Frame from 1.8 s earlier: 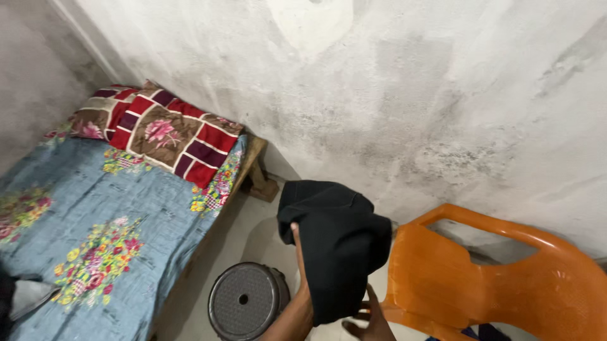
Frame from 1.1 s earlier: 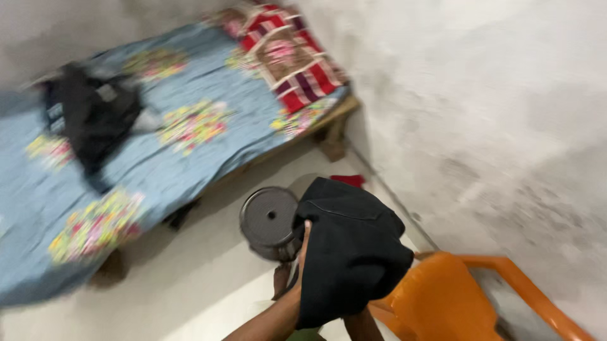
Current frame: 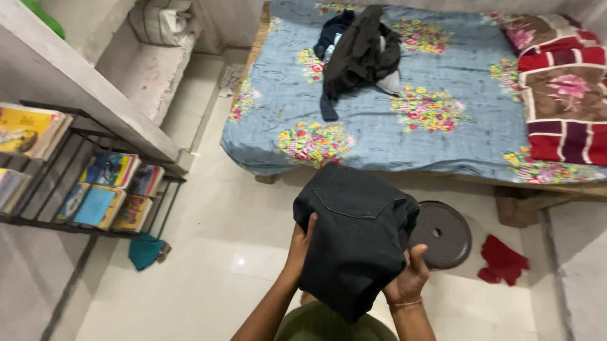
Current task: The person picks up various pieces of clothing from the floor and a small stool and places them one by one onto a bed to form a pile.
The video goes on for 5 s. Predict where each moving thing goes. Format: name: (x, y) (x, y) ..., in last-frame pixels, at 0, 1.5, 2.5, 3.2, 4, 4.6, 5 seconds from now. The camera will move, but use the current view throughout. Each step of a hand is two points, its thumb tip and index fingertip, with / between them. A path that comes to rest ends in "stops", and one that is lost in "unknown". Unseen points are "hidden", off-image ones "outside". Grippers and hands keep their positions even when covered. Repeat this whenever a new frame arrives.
dark folded trousers: (353, 237) (361, 144) (361, 66) (361, 66) hidden hidden hidden
left hand: (315, 215)/(319, 210) (320, 56)/(315, 52) (325, 71)/(319, 57) (218, 143)/(200, 131) outside (6, 337)/outside outside
right hand: (423, 246)/(385, 226) (383, 80)/(375, 78) (352, 83)/(350, 79) (224, 131)/(215, 124) (71, 333)/(51, 335) (3, 327)/outside outside

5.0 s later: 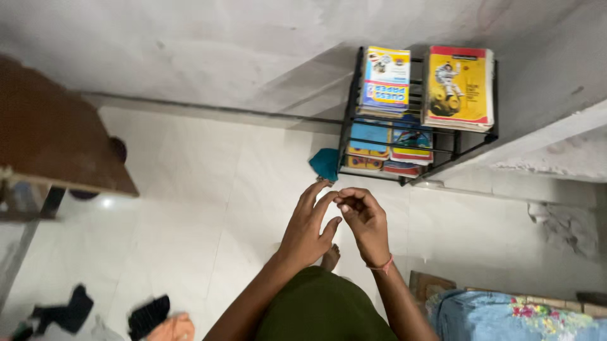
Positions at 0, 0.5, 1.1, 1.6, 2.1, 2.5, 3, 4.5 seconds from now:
teal cloth: (325, 163) (325, 163) (325, 163) (325, 163) (325, 163) (325, 163) (325, 163) (360, 241)
left hand: (338, 221)/(336, 192) (371, 194)/(383, 169) (343, 235)/(366, 221) (317, 233)/(341, 220) (321, 216)/(347, 205) (346, 210)/(367, 206) (356, 218)/(369, 220) (351, 257)/(355, 260)
right hand: (344, 207)/(343, 193) (383, 185)/(392, 173) (350, 235)/(367, 230) (326, 234)/(345, 231) (333, 217)/(348, 214) (354, 210)/(367, 208) (355, 222)/(365, 220) (365, 258)/(364, 261)

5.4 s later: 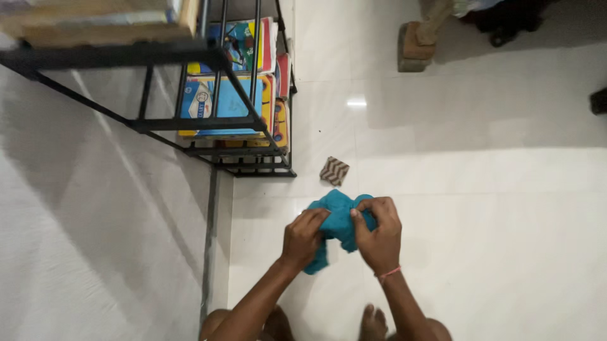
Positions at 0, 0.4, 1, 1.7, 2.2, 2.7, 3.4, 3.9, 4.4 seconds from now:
teal cloth: (336, 220) (361, 224) (490, 241) (529, 188) (560, 69) (564, 28) outside outside outside
left hand: (318, 226)/(329, 212) (358, 232)/(348, 216) outside outside outside outside outside outside outside
right hand: (355, 210)/(360, 210) (404, 219)/(414, 220) outside outside outside outside outside outside outside

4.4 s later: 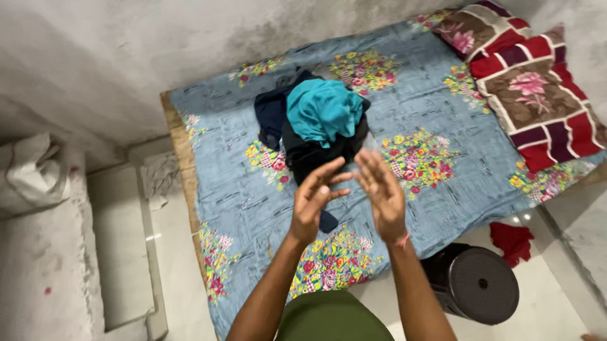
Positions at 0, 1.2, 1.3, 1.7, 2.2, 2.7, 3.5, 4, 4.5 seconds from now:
left hand: (327, 187)/(338, 162) outside outside outside outside outside outside outside outside
right hand: (375, 183)/(375, 151) outside outside outside outside outside outside outside outside

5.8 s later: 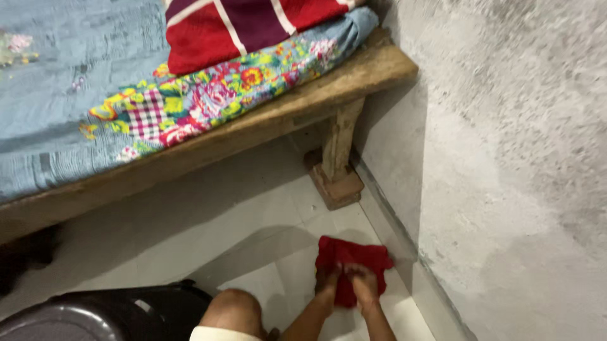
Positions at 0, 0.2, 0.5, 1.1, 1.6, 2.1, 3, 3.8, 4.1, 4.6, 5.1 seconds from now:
red cloth: (352, 263) (348, 257) (370, 238) (367, 251) (381, 259) (372, 244) (308, 308) hidden hidden hidden hidden
left hand: (336, 261)/(331, 263) (331, 239)/(341, 243) (353, 216)/(362, 212) (354, 222)/(351, 213) (380, 256)/(368, 223) (350, 238)/(341, 215) (98, 268)/(122, 169) unknown
right hand: (351, 274)/(346, 267) (351, 258)/(350, 250) (387, 254)/(407, 232) (395, 268)/(380, 232) (388, 271)/(393, 239) (398, 285)/(387, 247) (270, 320)/(309, 245) unknown

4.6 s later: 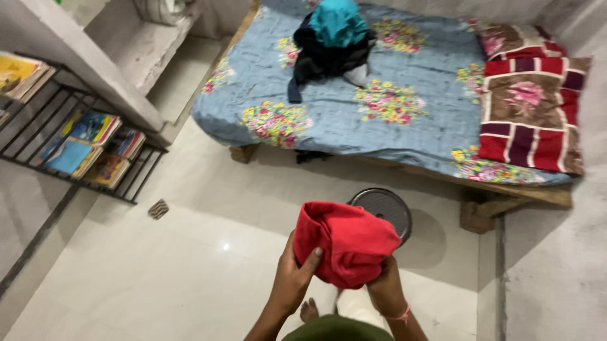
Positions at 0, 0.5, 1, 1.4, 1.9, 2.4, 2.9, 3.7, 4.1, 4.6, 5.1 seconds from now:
red cloth: (345, 243) (325, 204) (317, 159) (329, 123) (359, 45) (334, 54) (334, 54) hidden hidden hidden hidden
left hand: (320, 247)/(315, 227) (294, 183)/(286, 168) (283, 118)/(278, 108) (288, 66)/(291, 59) (283, 21)/(288, 12) (249, 42)/(249, 31) (136, 87)/(112, 69) outside outside outside outside
right hand: (355, 263)/(356, 244) (331, 202)/(330, 186) (313, 143)/(315, 131) (317, 86)/(320, 82) (327, 31)/(326, 34) (254, 43)/(259, 34) (136, 86)/(126, 75) outside outside outside outside

